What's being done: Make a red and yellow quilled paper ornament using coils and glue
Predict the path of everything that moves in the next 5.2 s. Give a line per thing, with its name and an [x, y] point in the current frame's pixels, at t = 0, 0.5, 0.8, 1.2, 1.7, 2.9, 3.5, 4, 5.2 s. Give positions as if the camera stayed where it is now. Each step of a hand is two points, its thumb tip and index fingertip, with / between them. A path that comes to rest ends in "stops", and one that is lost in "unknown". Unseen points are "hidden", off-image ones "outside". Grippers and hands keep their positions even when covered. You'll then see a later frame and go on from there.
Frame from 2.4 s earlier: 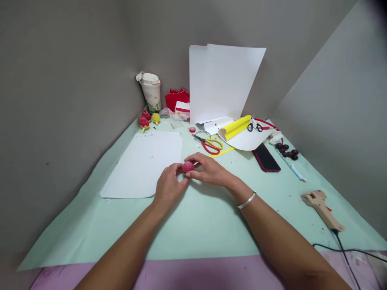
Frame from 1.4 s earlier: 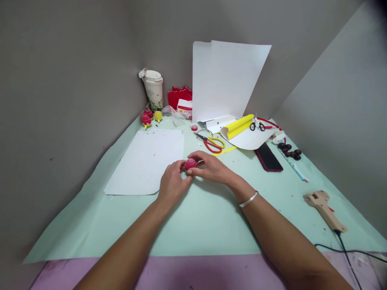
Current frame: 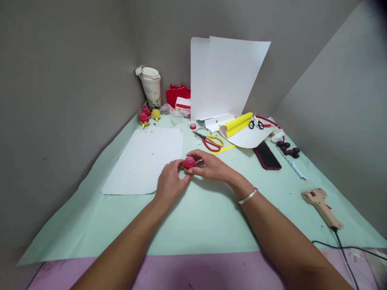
red quilled paper dome: [189, 163] [189, 165] [191, 160] [192, 158] [193, 155] hidden [192, 161] [185, 146] [185, 146]
yellow quilled paper dome: [187, 170] [186, 172] [189, 167] [190, 164] [191, 160] [185, 161] [180, 160] stops
left hand: [190, 172]/[186, 164] [184, 176]/[184, 163] [180, 172]/[181, 163] [181, 170]/[181, 163] [188, 170]/[187, 170] [189, 167]/[185, 153] [187, 166]/[180, 154] [186, 163]/[184, 156] [179, 160]/[178, 156]
right hand: [190, 172]/[186, 158] [190, 174]/[186, 162] [191, 169]/[190, 158] [192, 164]/[191, 155] [195, 158]/[193, 157] [189, 157]/[184, 160] [192, 169]/[195, 154] [185, 171]/[178, 159] [182, 164]/[178, 157]

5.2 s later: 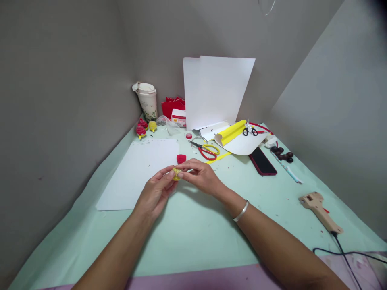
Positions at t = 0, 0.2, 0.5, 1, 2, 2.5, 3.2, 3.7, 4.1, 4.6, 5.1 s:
scissors with red and yellow handles: [204, 149] [204, 149] [204, 149] [203, 149] [199, 184] [201, 180] [204, 180] [202, 181] [203, 180] [208, 174] [212, 162]
right hand: [178, 176]/[175, 168] [177, 177]/[173, 170] [205, 153]/[201, 150] [212, 152]/[208, 150] [210, 192]/[203, 181] [211, 191]/[204, 180] [215, 189]/[208, 178] [216, 188]/[209, 178] [216, 188]/[210, 179] [218, 181]/[214, 172] [214, 169]/[211, 168]

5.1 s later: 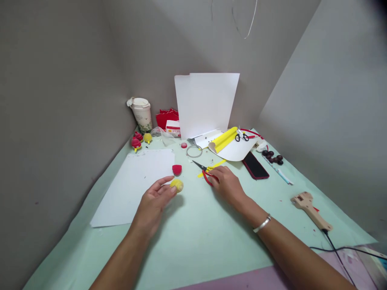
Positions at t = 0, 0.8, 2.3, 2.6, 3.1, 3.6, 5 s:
red quilled paper dome: [177, 170] [177, 170] [180, 167] [190, 185] [184, 193] [192, 188] [187, 191]
yellow quilled paper dome: [177, 185] [187, 194] stops
left hand: [177, 185]/[173, 177] [181, 200]/[188, 185] [168, 190]/[167, 181] [187, 197]/[182, 179] [188, 195]/[185, 187] [193, 202]/[185, 184] [184, 201]/[182, 188]
right hand: [210, 178]/[207, 177] [188, 199]/[185, 188] [180, 165]/[180, 170] [193, 176]/[187, 184] [190, 194]/[189, 184] [196, 188]/[194, 185] [189, 192]/[187, 187]

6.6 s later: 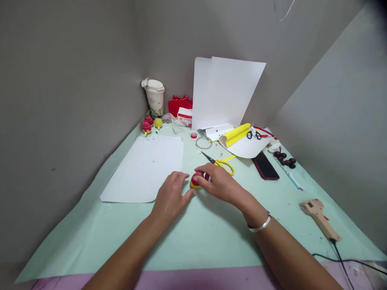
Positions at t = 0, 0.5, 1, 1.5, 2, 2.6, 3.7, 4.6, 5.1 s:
right hand: [197, 177]/[195, 176] [196, 179]/[193, 175] [195, 184]/[195, 169] [196, 186]/[195, 178] [195, 183]/[193, 172] [196, 188]/[193, 171] [196, 190]/[192, 172] stops

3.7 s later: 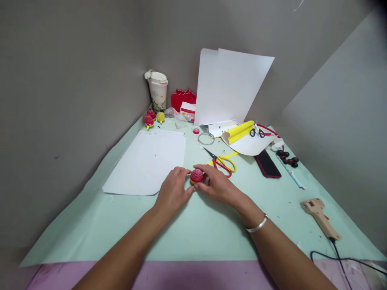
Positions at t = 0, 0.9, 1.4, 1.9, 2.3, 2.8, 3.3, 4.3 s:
right hand: [197, 185]/[194, 167] [198, 185]/[194, 169] [199, 186]/[195, 171] [201, 186]/[196, 166] [201, 185]/[196, 166] [200, 186]/[196, 173] [199, 185]/[197, 174] [196, 182]/[195, 172]

